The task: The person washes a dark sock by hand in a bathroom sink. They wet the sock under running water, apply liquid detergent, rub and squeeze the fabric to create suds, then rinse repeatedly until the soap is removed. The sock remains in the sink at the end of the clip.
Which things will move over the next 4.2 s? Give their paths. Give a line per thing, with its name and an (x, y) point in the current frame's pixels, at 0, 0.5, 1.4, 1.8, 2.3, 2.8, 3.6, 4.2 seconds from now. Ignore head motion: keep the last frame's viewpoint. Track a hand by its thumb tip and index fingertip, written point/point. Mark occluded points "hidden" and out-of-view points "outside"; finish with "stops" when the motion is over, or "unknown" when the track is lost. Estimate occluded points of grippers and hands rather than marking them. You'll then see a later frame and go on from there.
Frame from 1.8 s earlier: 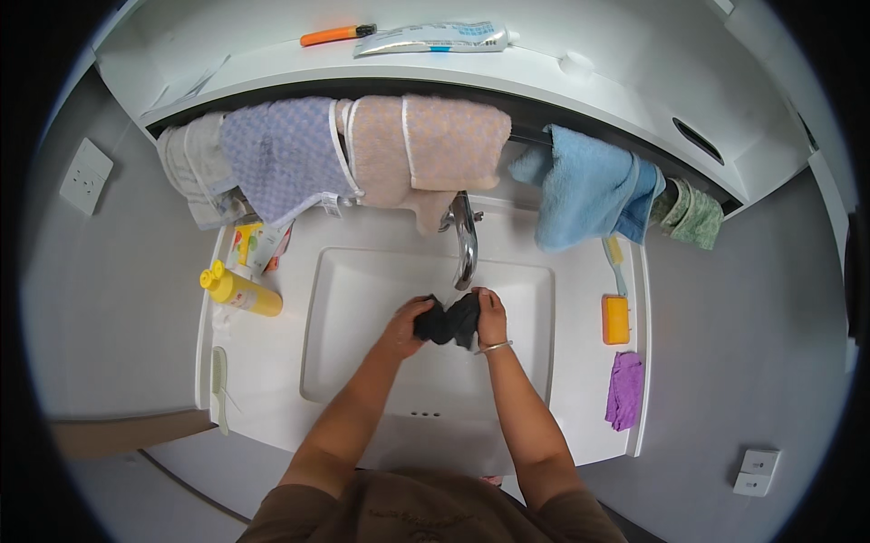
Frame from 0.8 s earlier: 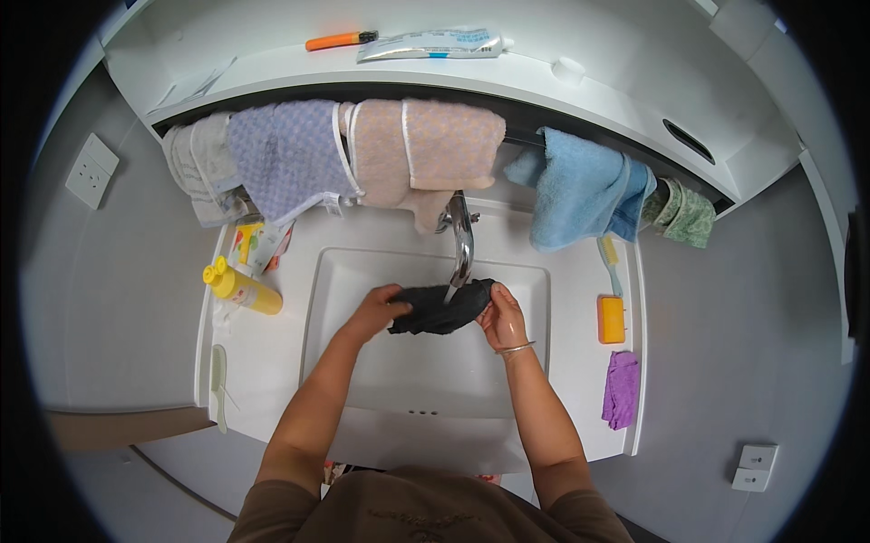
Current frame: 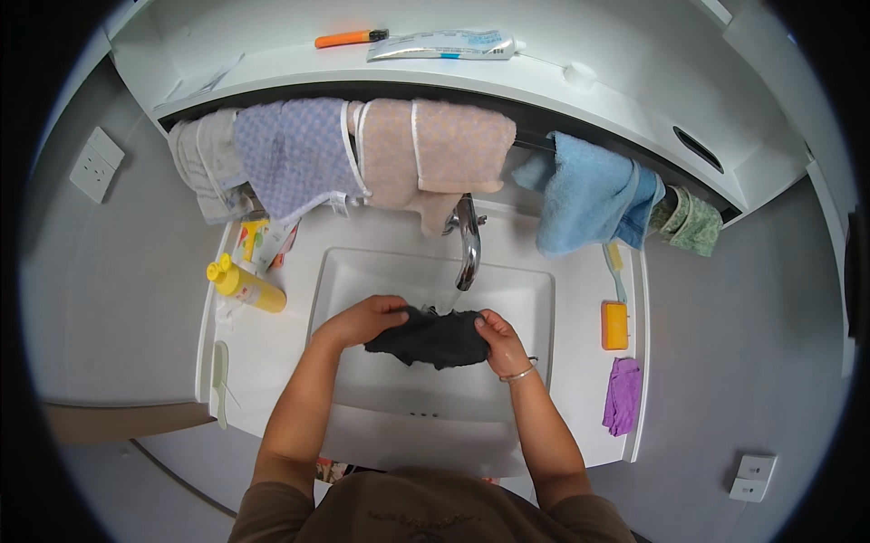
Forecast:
dark sock: (430, 338) (426, 330) (427, 330) (412, 320) (397, 347) (372, 358) (404, 344) (403, 343)
yellow detergent bottle: (249, 286) (249, 286) (249, 286) (249, 286) (249, 286) (252, 287) (319, 325) (333, 352)
left hand: (403, 319)/(409, 315) (394, 321)/(393, 304) (410, 348)/(405, 352) (375, 322)/(372, 319) (370, 361)/(362, 336) (274, 316)/(253, 306) (300, 348)/(305, 320) (324, 365)/(337, 343)
right hand: (477, 320)/(471, 322) (492, 267)/(489, 255) (460, 347)/(469, 347) (458, 322)/(460, 325) (442, 347)/(441, 341) (320, 281)/(319, 276) (447, 349)/(459, 344) (441, 348)/(445, 341)

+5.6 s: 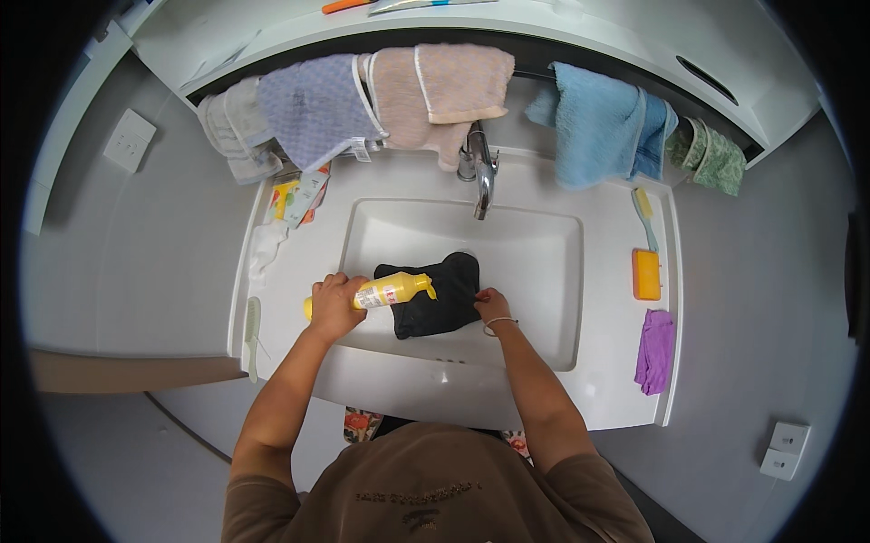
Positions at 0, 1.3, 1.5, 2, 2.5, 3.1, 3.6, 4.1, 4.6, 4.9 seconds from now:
dark sock: (436, 299) (437, 298) (437, 296) (435, 297) (436, 298) (439, 299) (451, 274) (475, 308) (460, 291) (468, 308)
yellow detergent bottle: (372, 293) (385, 281) (362, 274) (282, 233) stops
left hand: (359, 310)/(367, 287) (385, 303)/(381, 272) (379, 295)/(366, 269) (305, 240)/(288, 231) (378, 285)/(358, 280) (393, 283)/(399, 282) (395, 248)/(422, 246) (460, 271)/(475, 281) (440, 268)/(449, 269) (453, 264)/(468, 280)
right hand: (475, 304)/(478, 298) (475, 300)/(478, 293) (479, 300)/(484, 290) (492, 297)/(491, 294) (486, 283)/(492, 286) (481, 286)/(482, 295) (510, 259)/(500, 262) (476, 263)/(482, 277) (477, 270)/(478, 269) (465, 266)/(469, 274)

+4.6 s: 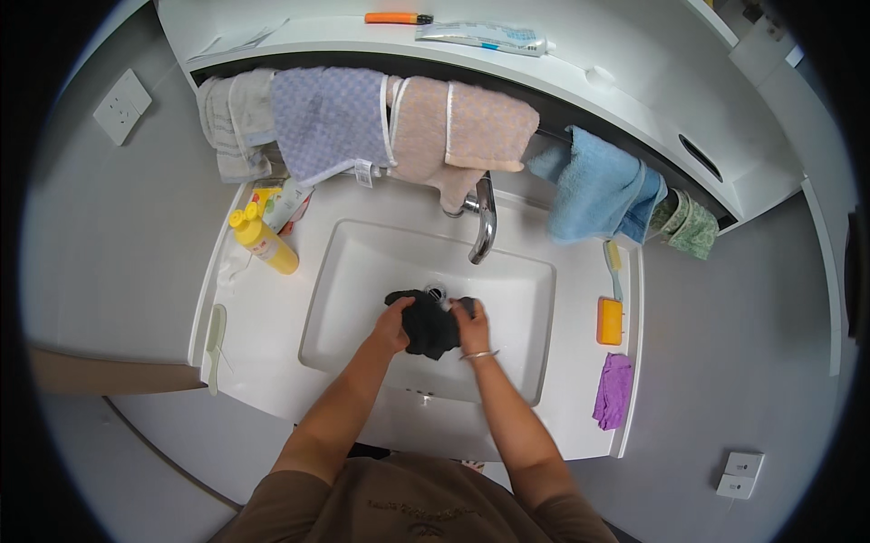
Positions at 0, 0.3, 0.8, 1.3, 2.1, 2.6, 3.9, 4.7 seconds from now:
dark sock: (432, 323) (439, 341) (437, 322) (437, 312) (439, 338) (440, 329) (438, 327) (428, 333)
left hand: (416, 299)/(424, 300) (430, 297)/(443, 314) (412, 286)/(425, 290) (380, 301)/(388, 293) (440, 306)/(449, 313) (400, 316)/(409, 308) (423, 299)/(435, 299) (427, 296)/(440, 315)
right hand: (453, 305)/(453, 304) (443, 301)/(446, 309) (494, 287)/(472, 294) (482, 318)/(489, 300) (447, 311)/(450, 311) (473, 343)/(482, 333) (459, 313)/(450, 307) (427, 316)/(438, 321)

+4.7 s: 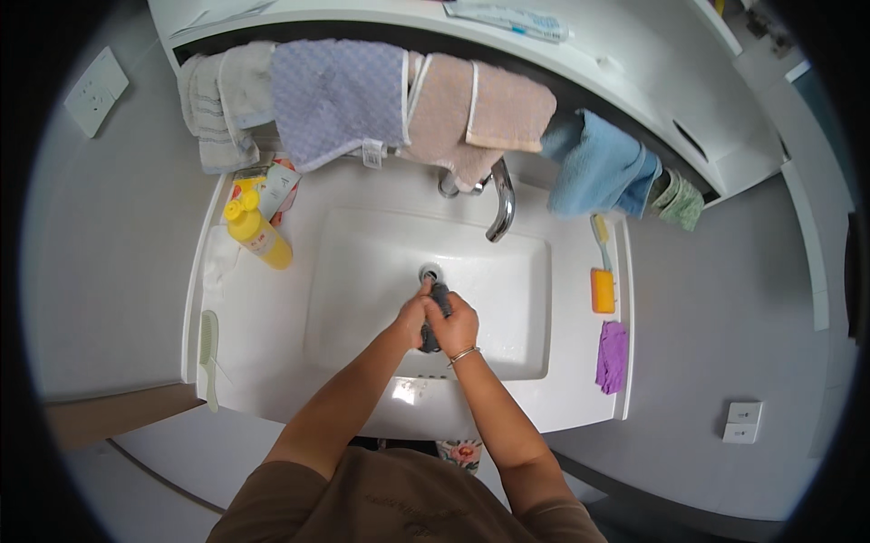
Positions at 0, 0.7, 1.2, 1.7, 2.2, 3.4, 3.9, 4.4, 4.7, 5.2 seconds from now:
dark sock: (435, 316) (452, 315) (437, 301) (404, 295) (427, 307) (423, 312) (410, 308) (419, 307) (430, 323) (436, 318)
left hand: (432, 279)/(447, 297) (443, 272)/(458, 287) (428, 272)/(445, 273) (406, 274)/(418, 274) (412, 276)/(428, 289) (408, 277)/(428, 283) (419, 291)/(426, 291) (400, 284)/(397, 276) (416, 286)/(427, 294) (423, 309)/(435, 309)
right hand: (437, 299)/(446, 303) (456, 284)/(458, 295) (455, 305)/(446, 305) (409, 304)/(417, 293) (429, 295)/(439, 290) (464, 297)/(458, 286) (409, 311)/(412, 318) (434, 312)/(436, 297) (442, 290)/(444, 300) (470, 290)/(461, 300)

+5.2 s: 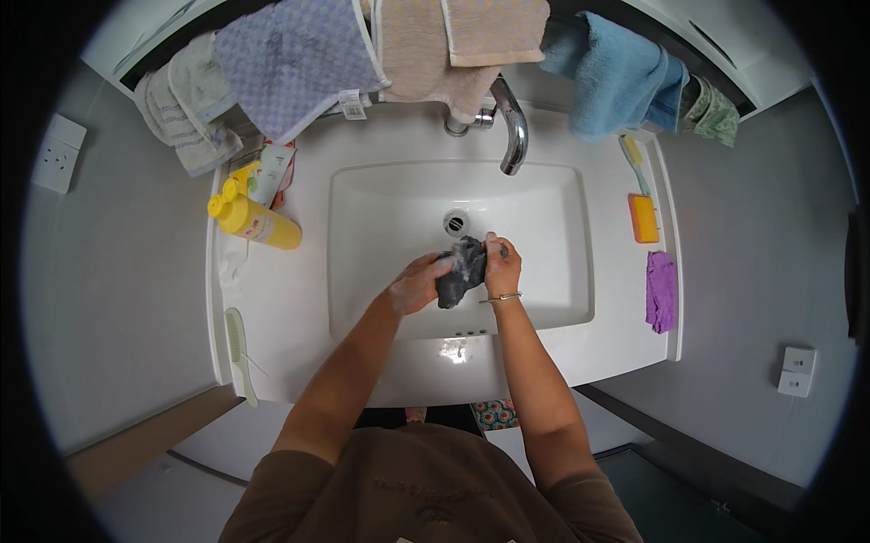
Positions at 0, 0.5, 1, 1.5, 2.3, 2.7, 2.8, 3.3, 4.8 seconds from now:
dark sock: (462, 270) (438, 257) (449, 271) (450, 270) (452, 265) (460, 261) (446, 257) (446, 266) (465, 247)
left hand: (446, 262)/(459, 260) (419, 227)/(442, 232) (443, 237)/(456, 242) (443, 238)/(456, 241) (414, 251)/(413, 229) (438, 241)/(450, 241) (430, 234)/(440, 239) (438, 247)/(448, 246) (454, 257)/(460, 235)
right hand: (495, 234)/(487, 245) (443, 261)/(447, 252) (462, 245)/(464, 247) (459, 249)/(463, 257) (479, 266)/(486, 260) (467, 237)/(472, 228) (443, 258)/(449, 247) (443, 257)/(455, 256) (471, 252)/(468, 259)

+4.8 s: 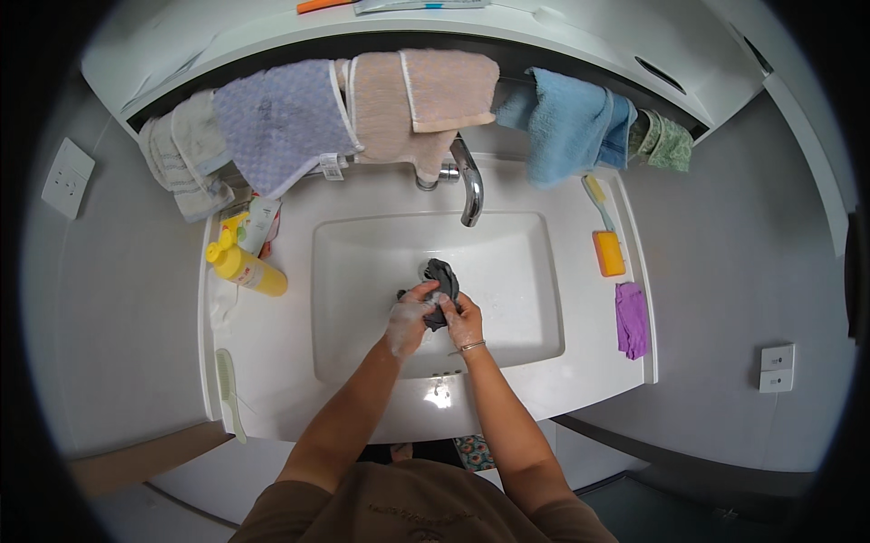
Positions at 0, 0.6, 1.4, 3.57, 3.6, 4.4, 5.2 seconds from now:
dark sock: (439, 293) (443, 301) (435, 312) (445, 302) (444, 300) (449, 318) (448, 313)
left hand: (429, 303)/(434, 282) (374, 274)/(380, 260) (423, 285)/(434, 286) (410, 298)/(416, 284) (409, 296)/(414, 283) (446, 283)/(464, 297) (441, 278)/(454, 278)
right hand: (445, 298)/(442, 304) (492, 277)/(496, 279) (416, 335)/(418, 327) (462, 305)/(470, 294) (464, 301)/(470, 292) (444, 282)/(457, 280) (455, 268)/(452, 285)

